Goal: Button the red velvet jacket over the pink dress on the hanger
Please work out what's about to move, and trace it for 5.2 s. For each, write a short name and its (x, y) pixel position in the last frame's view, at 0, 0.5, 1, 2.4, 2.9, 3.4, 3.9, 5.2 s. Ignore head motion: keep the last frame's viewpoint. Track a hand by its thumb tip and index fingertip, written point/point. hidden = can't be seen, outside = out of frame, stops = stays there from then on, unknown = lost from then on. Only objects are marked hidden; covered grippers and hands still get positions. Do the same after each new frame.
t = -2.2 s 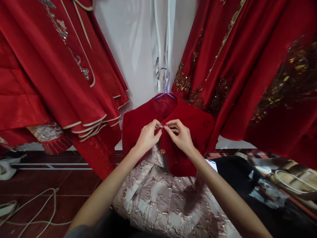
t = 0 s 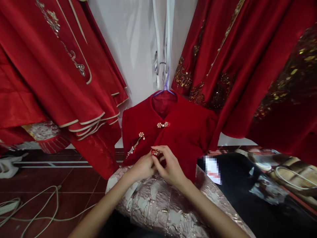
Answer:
left hand: (159, 164)/(162, 161) (142, 140)/(144, 132) (144, 140)/(140, 135) (145, 143)/(145, 134) (146, 140)/(146, 135) (146, 139)/(145, 133) (144, 138)/(145, 134) (140, 140)/(141, 135)
right hand: (157, 159)/(154, 149) (161, 154)/(156, 149) (157, 147)/(154, 143) (152, 138)/(147, 136) (151, 138)/(147, 136) (150, 139)/(146, 137) (149, 139)/(146, 137) (150, 142)/(151, 139)

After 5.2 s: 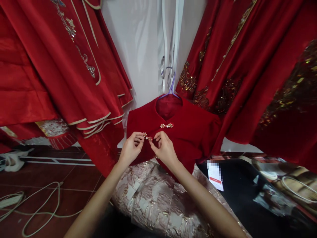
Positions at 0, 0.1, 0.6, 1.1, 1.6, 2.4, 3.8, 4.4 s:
left hand: (144, 140)/(144, 136) (142, 141)/(142, 138) (136, 152)/(137, 147) (142, 157)/(143, 154) (145, 159)/(145, 157) (147, 156)/(145, 156) (143, 153)/(145, 152) (147, 155)/(145, 154)
right hand: (153, 142)/(155, 140) (157, 147)/(159, 145) (159, 160)/(160, 157) (161, 165)/(163, 157) (151, 160)/(155, 154) (151, 154)/(151, 154) (155, 159)/(157, 153) (155, 162)/(154, 154)

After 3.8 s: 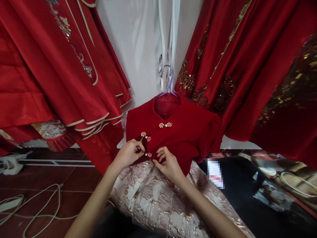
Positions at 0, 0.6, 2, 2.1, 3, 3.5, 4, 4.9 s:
red velvet jacket: (171, 134) (171, 134) (171, 134) (172, 134) (172, 135) (177, 135) (177, 135) (171, 111)
left hand: (143, 153)/(145, 151) (147, 155)/(146, 154) (146, 137)/(148, 138) (146, 138)/(148, 137) (158, 139)/(159, 136) (167, 128)/(167, 126) (164, 124)/(166, 123) (125, 113)/(129, 104)
right hand: (155, 159)/(157, 153) (155, 162)/(154, 153) (162, 164)/(163, 157) (162, 165)/(163, 158) (169, 175)/(170, 169) (182, 181)/(180, 173) (178, 171)/(175, 162) (197, 122)/(210, 104)

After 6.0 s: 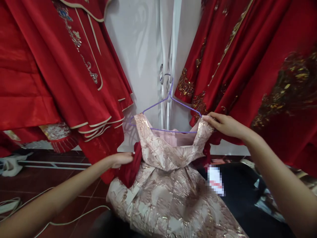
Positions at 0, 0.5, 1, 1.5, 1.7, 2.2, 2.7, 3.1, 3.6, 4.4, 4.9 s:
red velvet jacket: (130, 167) (141, 184) (138, 172) stops
pink brocade dress: (169, 180) (171, 180) (171, 179) (172, 184) (174, 186) (175, 188) (175, 185) (174, 185) (171, 182) stops
left hand: (136, 162)/(139, 160) (155, 175)/(145, 174) (142, 117)/(140, 118) (146, 135)/(142, 138) (164, 133)/(163, 134) (165, 140)/(162, 142) (178, 142)/(174, 145) (182, 135)/(183, 137) (129, 124)/(129, 126) (128, 126)/(129, 126) (141, 121)/(135, 115)
right hand: (205, 119)/(205, 124) (205, 118)/(202, 117) (208, 118)/(207, 115) (224, 135)/(223, 137) (225, 133)/(225, 132) (227, 134)/(226, 132) (218, 112)/(217, 112) (199, 111)/(198, 110) (200, 110)/(200, 112) (200, 110)/(200, 112) (198, 112)/(197, 116)

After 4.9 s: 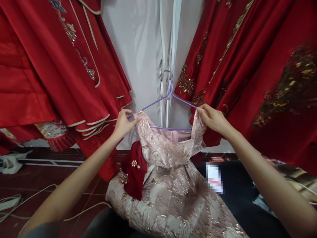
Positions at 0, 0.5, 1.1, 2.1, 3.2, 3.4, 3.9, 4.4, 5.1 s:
red velvet jacket: (133, 171) (128, 153) (163, 116) (168, 115) (168, 114) (169, 114) (169, 117) (169, 132) (170, 135)
pink brocade dress: (171, 180) (169, 179) (169, 177) (166, 200) stops
left hand: (140, 118)/(133, 112) (136, 127)/(133, 129) (157, 96)/(158, 100) (155, 96)/(156, 102) (127, 107)/(134, 99) (126, 110)/(129, 103) (136, 115)/(134, 115) (167, 129)/(166, 125) (165, 132)/(165, 131)
right hand: (198, 110)/(198, 113) (198, 109)/(198, 113) (191, 103)/(193, 119) (185, 104)/(189, 102) (210, 106)/(209, 103) (224, 103)/(218, 96) (208, 124)/(210, 119) (168, 139)/(172, 131) (171, 131)/(173, 130)

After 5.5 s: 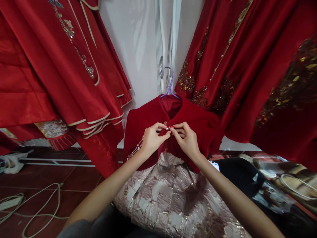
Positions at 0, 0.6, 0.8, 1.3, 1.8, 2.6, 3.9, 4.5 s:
left hand: (170, 132)/(168, 129) (170, 132)/(171, 129) (170, 131)/(171, 130) (161, 129)/(164, 129) (170, 157)/(174, 157) (173, 166)/(173, 154) (152, 145)/(148, 137) (154, 145)/(150, 138)
right hand: (173, 130)/(174, 129) (172, 130)/(177, 127) (172, 129)/(177, 126) (169, 151)/(169, 146) (174, 149)/(174, 144) (187, 161)/(188, 160) (162, 154)/(167, 140) (160, 152)/(163, 142)

